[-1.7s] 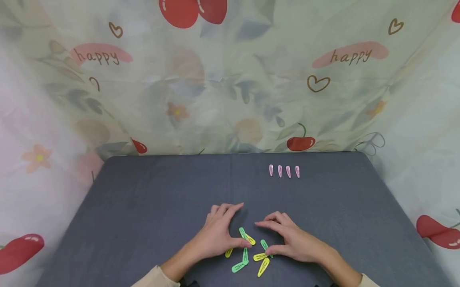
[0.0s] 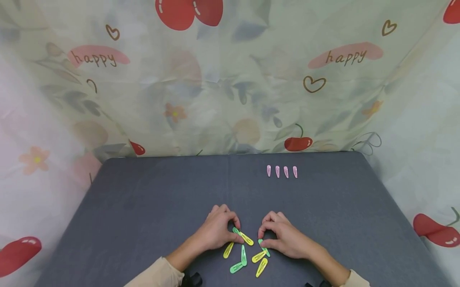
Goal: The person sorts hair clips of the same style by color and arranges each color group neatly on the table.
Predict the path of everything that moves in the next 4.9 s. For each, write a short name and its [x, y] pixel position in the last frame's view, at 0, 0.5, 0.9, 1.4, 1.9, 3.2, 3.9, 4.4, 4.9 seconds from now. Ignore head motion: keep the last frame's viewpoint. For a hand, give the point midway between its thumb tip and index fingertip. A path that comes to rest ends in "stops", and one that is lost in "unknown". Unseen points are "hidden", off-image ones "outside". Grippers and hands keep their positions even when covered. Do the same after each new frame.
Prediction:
green hair clip: [236, 231] [235, 225] [235, 219] [238, 215] [234, 213] [216, 183] [206, 175] [197, 171] [194, 168]
left hand: [241, 233] [239, 233] [242, 223] [236, 213] [234, 214] [214, 183] [209, 171] [198, 167] [195, 167]

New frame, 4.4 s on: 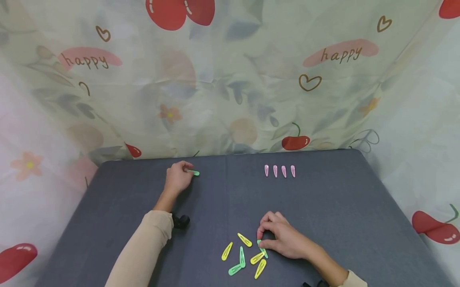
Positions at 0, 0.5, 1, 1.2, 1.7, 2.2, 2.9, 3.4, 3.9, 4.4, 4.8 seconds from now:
green hair clip: [262, 249] [262, 249] [262, 249] [262, 248] [263, 248] [261, 233] [240, 198] [221, 183] [203, 175] [196, 173] [196, 174]
right hand: [258, 239] [258, 239] [258, 239] [258, 239] [259, 238] [259, 225] [238, 192] [221, 177] [203, 169] [196, 167] [197, 169]

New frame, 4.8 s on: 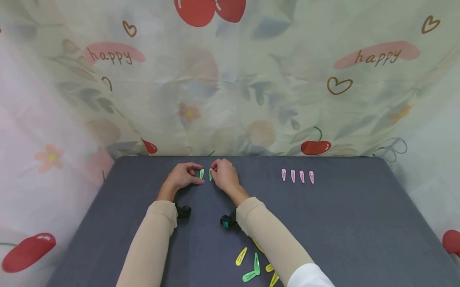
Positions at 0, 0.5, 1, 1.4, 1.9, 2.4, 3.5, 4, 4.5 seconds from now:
green hair clip: [257, 264] [257, 264] [257, 264] [257, 264] [257, 264] [257, 264] [257, 264] [255, 257] [258, 232]
right hand: [212, 169] [211, 167] [212, 166] [211, 181] [223, 214] [246, 235] [257, 259] [257, 252] [256, 230]

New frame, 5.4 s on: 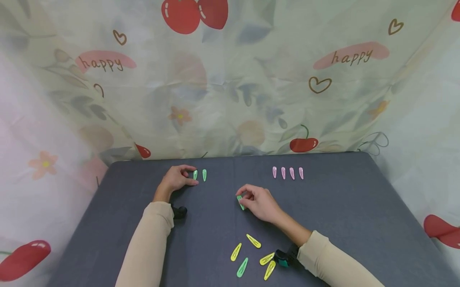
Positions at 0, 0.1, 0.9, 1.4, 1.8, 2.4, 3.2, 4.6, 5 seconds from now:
green hair clip: [241, 203] [238, 199] [223, 179] [214, 173] stops
right hand: [238, 196] [236, 192] [223, 174] [214, 167] [212, 169] [213, 170] [210, 168] [235, 227] [237, 241]

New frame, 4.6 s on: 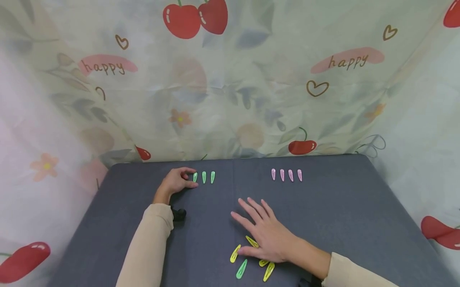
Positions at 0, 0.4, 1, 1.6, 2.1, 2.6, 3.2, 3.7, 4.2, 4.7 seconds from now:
green hair clip: [242, 269] [242, 269] [242, 269] [241, 271] [237, 252] [244, 228] [243, 204] [239, 191] [229, 179] [221, 175]
yellow hair clip: [235, 254] [235, 254] [235, 254] [235, 263] stops
right hand: [235, 228] [236, 242] [239, 260] [243, 265] [242, 250] [241, 224] [240, 199] [236, 185] [228, 174] [220, 170]

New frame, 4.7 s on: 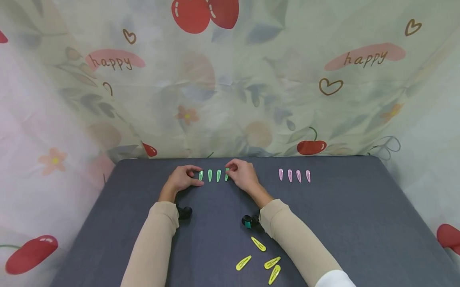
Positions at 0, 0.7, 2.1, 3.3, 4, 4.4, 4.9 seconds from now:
left hand: [204, 175] [203, 175] [203, 172] [219, 189] [242, 227] [245, 252] [244, 260]
right hand: [226, 169] [225, 171] [229, 167] [250, 204] [256, 233] [255, 237] [254, 239]

